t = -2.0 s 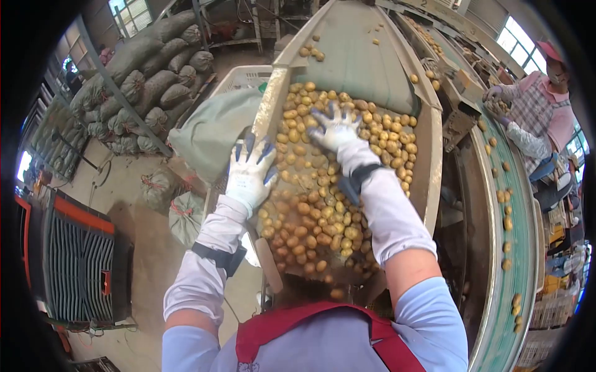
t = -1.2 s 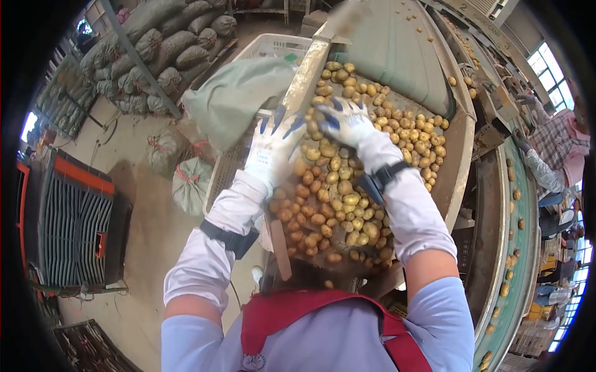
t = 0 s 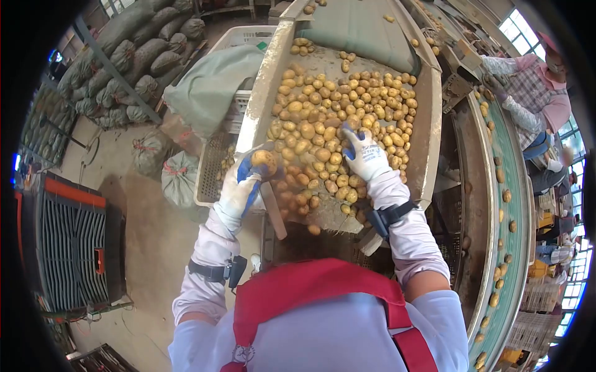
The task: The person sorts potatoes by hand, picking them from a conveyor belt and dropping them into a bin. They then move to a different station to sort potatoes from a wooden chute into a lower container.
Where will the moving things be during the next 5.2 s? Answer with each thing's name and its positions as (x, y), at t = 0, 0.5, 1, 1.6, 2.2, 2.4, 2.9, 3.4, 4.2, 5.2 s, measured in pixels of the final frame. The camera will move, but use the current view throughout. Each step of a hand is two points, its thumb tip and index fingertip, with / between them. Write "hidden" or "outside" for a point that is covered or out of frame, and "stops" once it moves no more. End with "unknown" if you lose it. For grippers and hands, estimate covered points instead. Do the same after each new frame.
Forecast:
yellow potato: (353, 124) (441, 195) hidden hidden hidden hidden hidden hidden hidden hidden
brown potato: hidden hidden hidden (308, 132) (320, 145) (323, 147) (200, 154) hidden hidden hidden
oblong brown potato: hidden hidden hidden hidden (353, 136) (367, 128) hidden hidden hidden hidden
left hand: (263, 167)/(268, 149) (337, 152)/(336, 126) (297, 110)/(300, 107) (313, 145)/(316, 115) (329, 161)/(325, 131) (331, 159)/(320, 132) (193, 150)/(196, 149) (335, 140)/(343, 122) (338, 160)/(344, 142) (341, 120)/(338, 98)
right hand: (349, 150)/(349, 130) (460, 185)/(444, 168) (482, 191)/(466, 164) (323, 122)/(324, 113) (360, 135)/(354, 125) (376, 126)/(368, 115) (318, 167)/(313, 144) (370, 158)/(370, 137) (399, 143)/(397, 127) (392, 128)/(391, 113)

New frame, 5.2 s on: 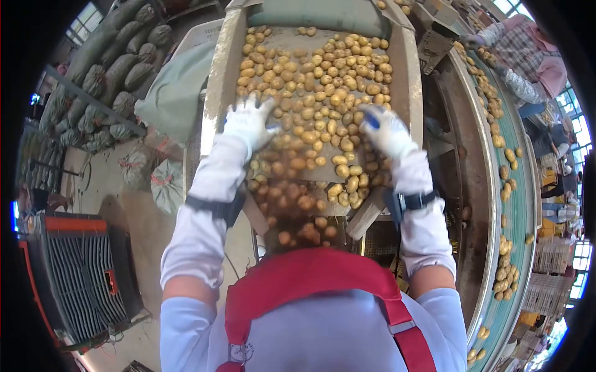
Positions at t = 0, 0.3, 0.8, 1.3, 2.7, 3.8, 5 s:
yellow potato: hidden (355, 122) (500, 134) hidden hidden hidden hidden
left hand: (283, 135)/(278, 105) (294, 176)/(298, 148) (281, 94)/(275, 69) (309, 161)/(318, 136) (216, 87)/(214, 59) (275, 98)/(268, 70) (277, 137)/(279, 107)
right hand: (357, 132)/(356, 110) (357, 133)/(361, 114) (494, 143)/(502, 129) (350, 53)/(356, 41) (240, 64)/(238, 47) (342, 99)/(343, 78) (326, 103)/(331, 90)

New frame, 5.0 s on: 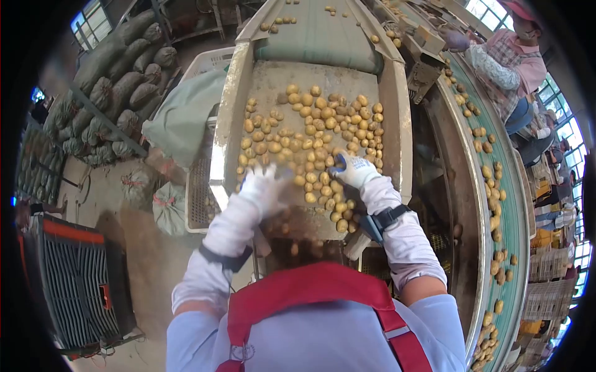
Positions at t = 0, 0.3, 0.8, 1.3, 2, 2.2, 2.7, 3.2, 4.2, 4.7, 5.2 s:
oblong yellow potato: hidden hidden hidden hidden hidden hidden hidden hidden (330, 63) (350, 48) hidden
left hand: (287, 210)/(289, 179) (271, 150)/(271, 123) (272, 128)/(269, 106) (298, 136)/(294, 112) (308, 94)/(301, 75) (317, 115)/(318, 98) (250, 63)/(245, 48) (253, 53)/(248, 41) (280, 68)/(281, 69) (335, 48)/(339, 37) (330, 66)/(330, 59)
right hand: (334, 176)/(339, 161) (355, 150)/(345, 154) (329, 101)/(330, 87) (345, 103)/(342, 92) (337, 104)/(330, 91) (340, 88)/(341, 77) (303, 50)/(303, 42) (258, 74)/(257, 67) (333, 67)/(330, 62) (359, 42)/(344, 42) (368, 42)/(359, 43)

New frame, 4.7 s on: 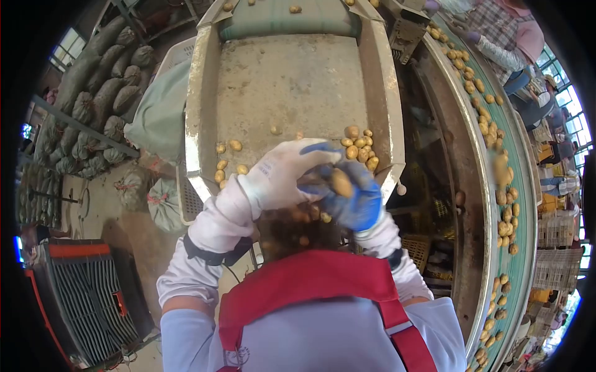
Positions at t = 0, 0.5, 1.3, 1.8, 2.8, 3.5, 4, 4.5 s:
left hand: (308, 183)/(321, 146) (310, 173)/(315, 144) (283, 125)/(275, 98) (266, 143)/(269, 124) (261, 126)/(270, 106) (245, 95)/(248, 86) (262, 92)/(264, 87) (264, 81)/(265, 74)
right hand: (366, 166)/(334, 152) (394, 125)/(376, 111) (321, 116)/(321, 99) (389, 101)/(387, 88) (399, 61)/(401, 58) (324, 89)/(318, 83) (325, 74)/(321, 67) (333, 60)/(329, 53)

